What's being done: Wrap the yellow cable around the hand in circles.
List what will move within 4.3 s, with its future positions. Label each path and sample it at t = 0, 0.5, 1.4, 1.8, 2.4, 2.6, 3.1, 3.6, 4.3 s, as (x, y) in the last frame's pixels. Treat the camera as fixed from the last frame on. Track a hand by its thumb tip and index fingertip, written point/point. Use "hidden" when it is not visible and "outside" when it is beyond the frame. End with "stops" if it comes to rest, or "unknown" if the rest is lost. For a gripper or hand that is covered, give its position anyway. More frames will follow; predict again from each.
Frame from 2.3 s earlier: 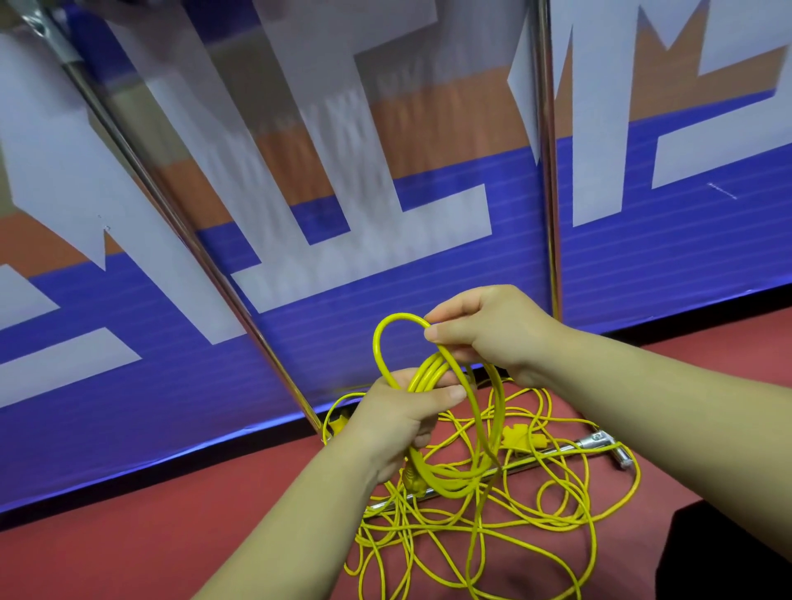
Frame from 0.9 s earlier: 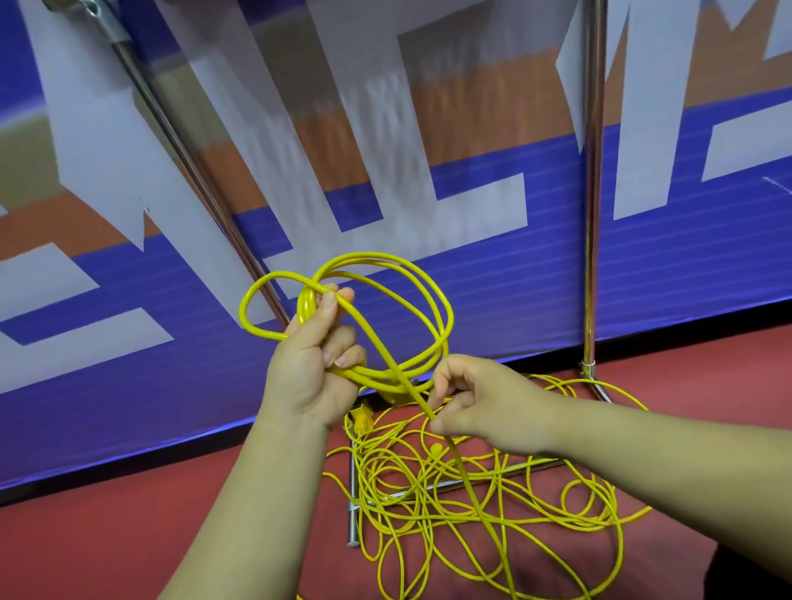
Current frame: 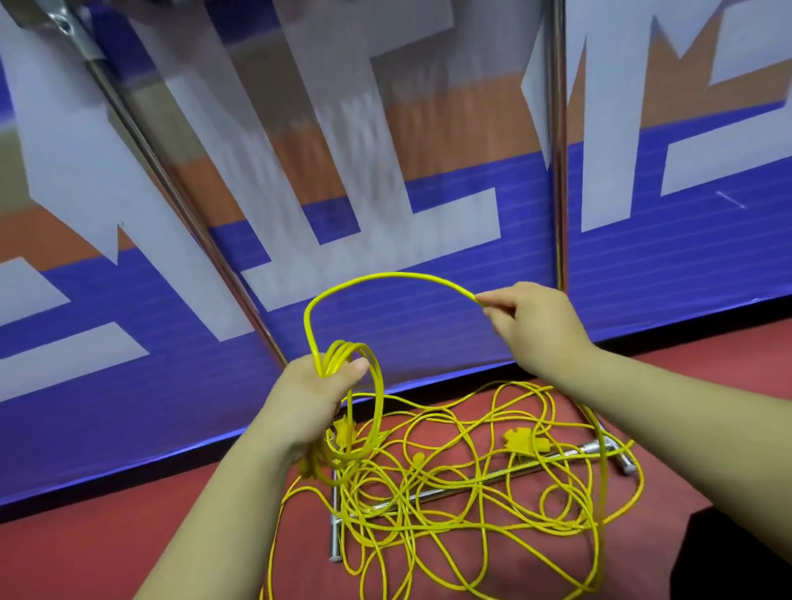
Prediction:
yellow cable: (356, 427) (361, 410) (421, 424) (393, 404) (363, 426) (372, 428) (411, 439) (402, 418) (405, 461)
left hand: (363, 359)/(338, 392) (290, 330)/(302, 343) (443, 388)/(443, 367) (384, 335)/(395, 338) (334, 347)/(348, 348) (352, 344)/(365, 349) (414, 362)/(428, 371) (372, 322)/(381, 332) (399, 362)/(412, 380)
right hand: (488, 306)/(478, 297) (469, 362)/(453, 360) (445, 357)/(444, 345) (466, 338)/(471, 326) (455, 366)/(446, 365) (445, 404)/(438, 404) (434, 370)/(442, 358) (459, 357)/(461, 341) (439, 350)/(438, 338)

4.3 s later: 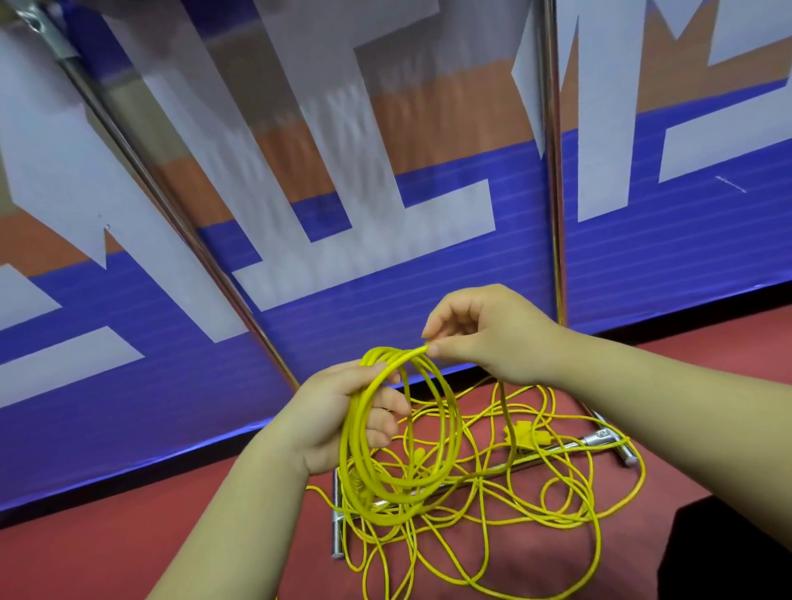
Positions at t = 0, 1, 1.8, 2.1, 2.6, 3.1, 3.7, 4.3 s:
yellow cable: (396, 464) (379, 449) (453, 443) (457, 441) (351, 388) (308, 375) (278, 423) (347, 448)
left hand: (389, 363)/(403, 381) (358, 375)/(367, 367) (460, 384)/(464, 368) (458, 384)/(465, 381) (310, 316)/(306, 309) (232, 303)/(234, 295) (219, 342)/(219, 344) (299, 327)/(334, 356)
right hand: (430, 349)/(428, 337) (454, 315)/(452, 304) (430, 313)/(423, 294) (433, 307)/(426, 292) (416, 410)/(425, 381) (370, 454)/(384, 423) (397, 379)/(386, 364) (486, 319)/(477, 307)

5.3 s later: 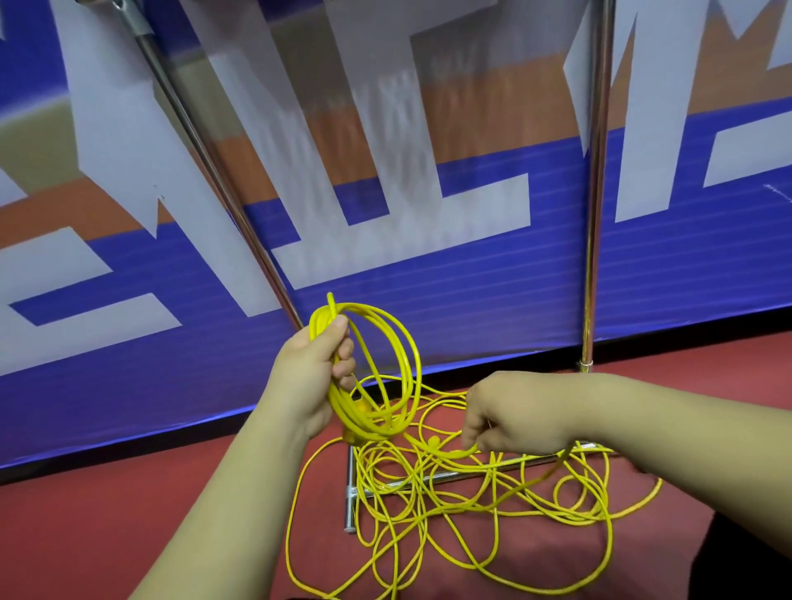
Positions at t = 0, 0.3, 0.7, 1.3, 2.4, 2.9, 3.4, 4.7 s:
yellow cable: (369, 408) (377, 406) (422, 416) (447, 428) (441, 444) (493, 439) (422, 380) (379, 441)
left hand: (346, 316)/(344, 333) (370, 328)/(371, 339) (430, 344)/(434, 355) (468, 361)/(450, 361) (452, 389)/(452, 383) (517, 399)/(503, 393) (418, 323)/(413, 308) (354, 306)/(364, 342)
right hand: (476, 443)/(458, 441) (471, 411)/(438, 409) (460, 374)/(468, 352) (484, 353)/(489, 333) (482, 328)/(481, 313) (492, 315)/(495, 300) (458, 379)/(468, 361) (545, 355)/(538, 350)

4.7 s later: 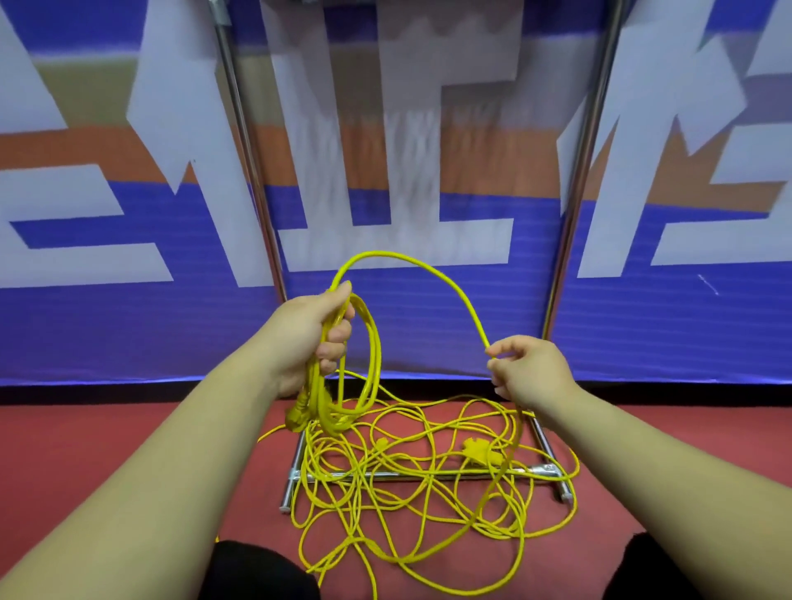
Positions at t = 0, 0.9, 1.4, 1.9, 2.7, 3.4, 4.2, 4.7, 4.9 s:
yellow cable: (344, 402) (362, 365) (379, 383) (408, 400) (313, 361) (342, 394) (382, 409) (408, 428) (410, 432)
left hand: (351, 283)/(353, 314) (328, 279)/(334, 286) (380, 304)/(372, 312) (413, 322)/(415, 321) (300, 295)/(293, 282) (354, 319)/(354, 325) (398, 345)/(397, 363) (418, 325)/(429, 351) (432, 340)/(431, 359)
right hand: (494, 364)/(489, 359) (458, 411)/(446, 399) (481, 349)/(485, 345) (437, 361)/(449, 355) (436, 402)/(432, 386) (470, 413)/(478, 423) (428, 382)/(416, 371) (451, 335)/(457, 332) (447, 331)/(465, 333)

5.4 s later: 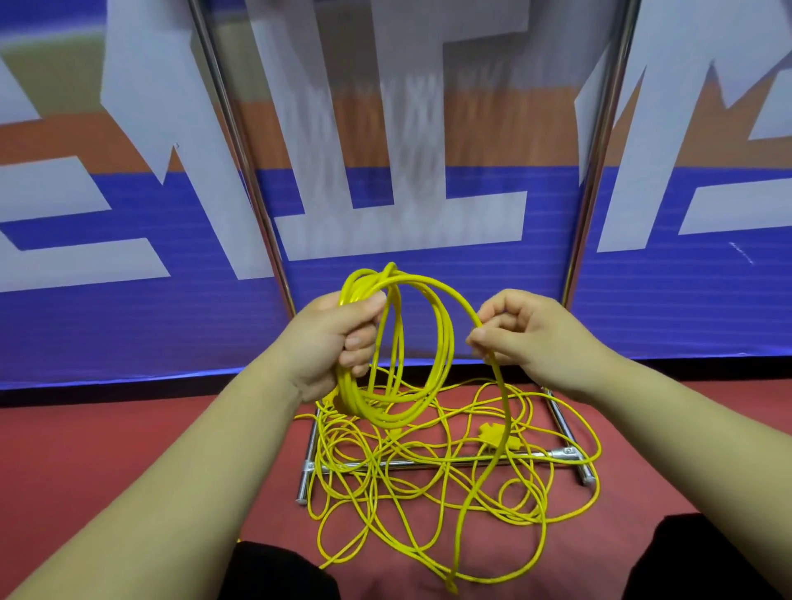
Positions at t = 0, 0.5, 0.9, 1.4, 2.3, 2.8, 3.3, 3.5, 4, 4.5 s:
yellow cable: (391, 390) (413, 418) (461, 422) (410, 367) (342, 378) (359, 372) (359, 359) (358, 367) (394, 387) (421, 395)
left hand: (384, 296)/(375, 317) (427, 348)/(427, 350) (482, 371)/(473, 366) (404, 296)/(402, 294) (344, 287)/(341, 299) (304, 245)/(344, 284) (326, 264)/(335, 282) (330, 276)/(337, 291) (381, 300)/(384, 320) (415, 320)/(413, 339)
right hand: (472, 335)/(479, 327) (468, 312)/(474, 291) (473, 300)/(477, 290) (466, 329)/(473, 317) (438, 334)/(449, 327) (480, 370)/(474, 364) (437, 400)/(423, 400) (441, 402)/(411, 391) (435, 366)/(432, 342) (451, 340)/(449, 320)

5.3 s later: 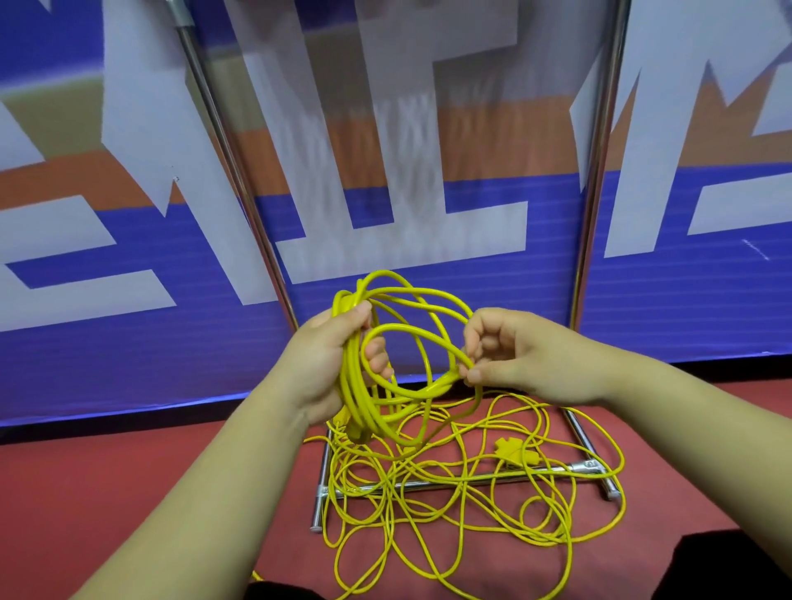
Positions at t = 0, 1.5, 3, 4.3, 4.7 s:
yellow cable: (402, 390) (406, 443) (398, 412) (401, 405) (426, 434)
left hand: (372, 304)/(370, 324) (421, 372)/(419, 380) (377, 310)/(368, 334) (373, 308)/(366, 329) (422, 356)/(408, 365)
right hand: (471, 379)/(471, 356) (447, 358)/(445, 336) (476, 353)/(483, 338) (491, 344)/(503, 330) (474, 329)/(483, 314)

